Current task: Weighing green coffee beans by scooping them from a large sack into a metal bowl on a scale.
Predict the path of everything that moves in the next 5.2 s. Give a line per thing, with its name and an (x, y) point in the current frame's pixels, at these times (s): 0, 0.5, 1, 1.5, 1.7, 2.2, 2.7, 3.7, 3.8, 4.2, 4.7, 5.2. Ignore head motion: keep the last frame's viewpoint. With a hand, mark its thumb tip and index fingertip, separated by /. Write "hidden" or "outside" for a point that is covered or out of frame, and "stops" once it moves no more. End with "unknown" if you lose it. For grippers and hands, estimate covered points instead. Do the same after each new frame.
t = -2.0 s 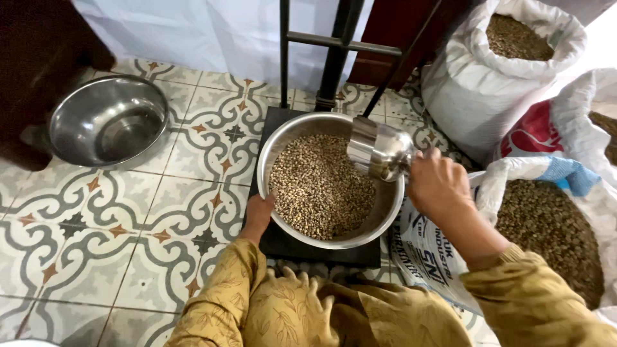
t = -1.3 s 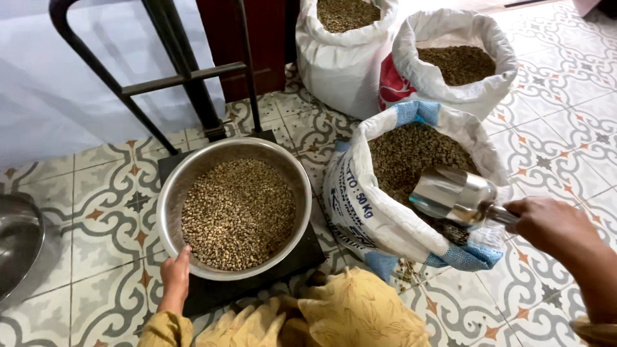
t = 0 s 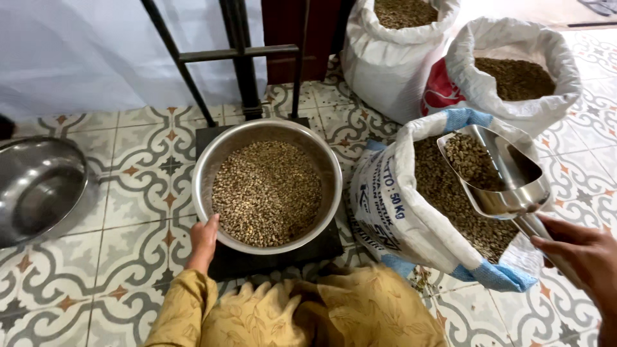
metal scoop: (496, 179) (324, 169) (317, 168) (503, 211) (489, 219) (456, 192) (490, 181) (325, 191) (343, 185) (515, 203) (468, 199) (490, 189)
right hand: (533, 241)/(533, 212) (369, 200)/(364, 174) (370, 182)/(361, 165) (557, 256)/(558, 233) (533, 255)/(529, 244) (468, 229)/(474, 217) (514, 241)/(520, 217) (364, 200)/(369, 191) (400, 198)/(392, 183) (561, 253)/(561, 229) (494, 235)/(491, 219) (515, 244)/(514, 224)

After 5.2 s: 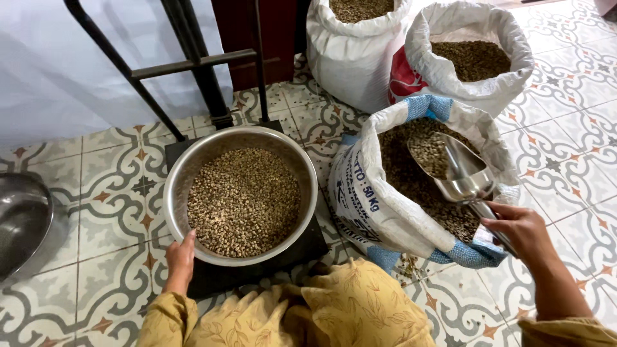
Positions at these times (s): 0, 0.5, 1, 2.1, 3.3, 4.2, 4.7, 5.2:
metal scoop: (457, 173) (413, 158) (297, 182) (428, 180) (305, 179) (468, 210) (427, 183) (452, 169)
right hand: (485, 224)/(483, 205) (465, 208)/(455, 177) (344, 196)/(330, 175) (446, 210)/(450, 198) (352, 189)/(347, 171) (523, 242)/(516, 227) (444, 216)/(447, 205) (480, 226)/(479, 201)

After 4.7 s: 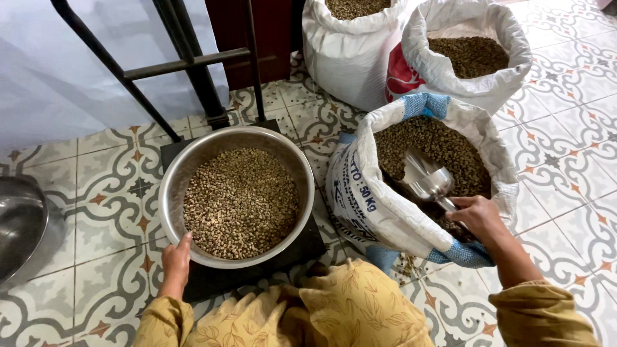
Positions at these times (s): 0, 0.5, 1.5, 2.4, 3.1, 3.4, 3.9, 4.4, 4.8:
metal scoop: (427, 179) (453, 165) (247, 167) (453, 199) (442, 164) (430, 150) (306, 154) (450, 170) (464, 201)
right hand: (445, 213)/(448, 201) (481, 222)/(480, 198) (289, 176)/(285, 160) (494, 229)/(485, 227) (456, 221)/(464, 197) (474, 216)/(470, 188) (331, 160)/(339, 155) (512, 205)/(505, 173) (513, 227)/(506, 231)

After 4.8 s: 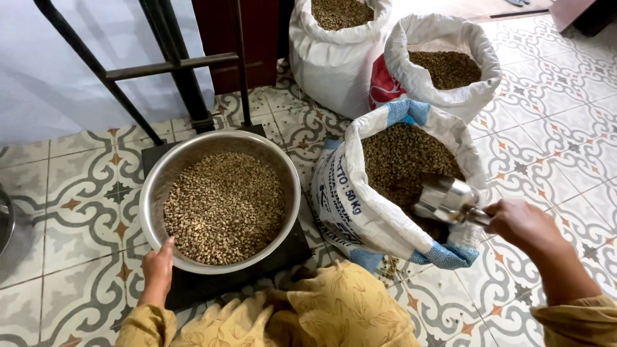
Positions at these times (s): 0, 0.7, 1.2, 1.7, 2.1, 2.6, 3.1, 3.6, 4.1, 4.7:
metal scoop: (446, 200) (411, 176) (433, 164) (288, 158) (319, 154) (458, 202) (416, 180) (417, 168) (404, 153) (266, 194)
left hand: (172, 238)/(166, 258) (175, 237)/(172, 254) (175, 234)/(175, 255) (176, 234)/(176, 255) (173, 235)/(168, 257) (172, 236)/(172, 260) (175, 236)/(171, 256) (174, 236)/(172, 255) (175, 233)/(173, 252) (174, 232)/(171, 245)
right hand: (491, 224)/(485, 228) (421, 213)/(427, 198) (460, 221)/(464, 196) (335, 167)/(324, 158) (369, 183)/(359, 153) (500, 236)/(492, 227) (429, 215)/(433, 202) (430, 218)/(436, 198) (445, 207)/(441, 174) (320, 190)/(307, 185)

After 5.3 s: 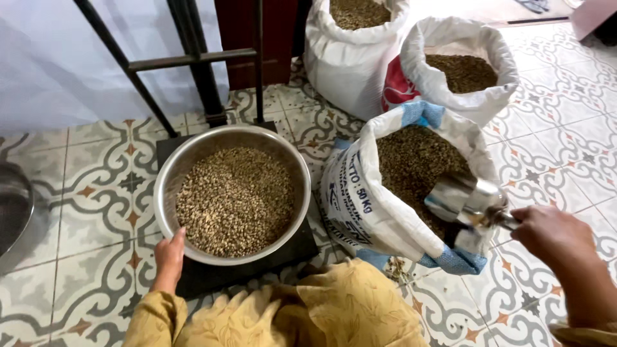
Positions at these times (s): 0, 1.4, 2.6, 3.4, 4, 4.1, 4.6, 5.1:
metal scoop: (466, 201) (388, 157) (445, 201) (457, 169) (339, 152) (314, 151) (373, 135) (448, 200)
right hand: (520, 234)/(506, 228) (444, 203)/(436, 172) (478, 230)/(474, 230) (476, 228)/(480, 205) (378, 180)/(375, 156) (354, 161)/(350, 154) (415, 176)/(416, 141) (487, 231)/(481, 227)

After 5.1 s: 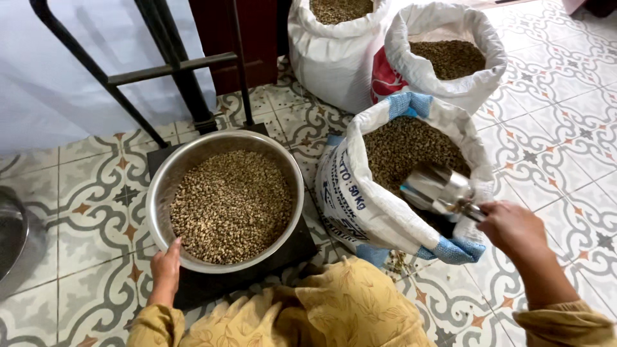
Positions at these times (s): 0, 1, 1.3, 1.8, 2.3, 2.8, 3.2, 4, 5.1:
metal scoop: (440, 191) (432, 158) (399, 144) (232, 206) (436, 158) (419, 182) (421, 175) (343, 158) (450, 174)
right hand: (481, 219)/(475, 215) (454, 213)/(458, 191) (447, 197)/(441, 164) (286, 219)/(275, 198) (478, 210)/(482, 180) (443, 213)/(443, 198) (438, 214)/(438, 199) (394, 202)/(390, 171) (488, 223)/(488, 203)

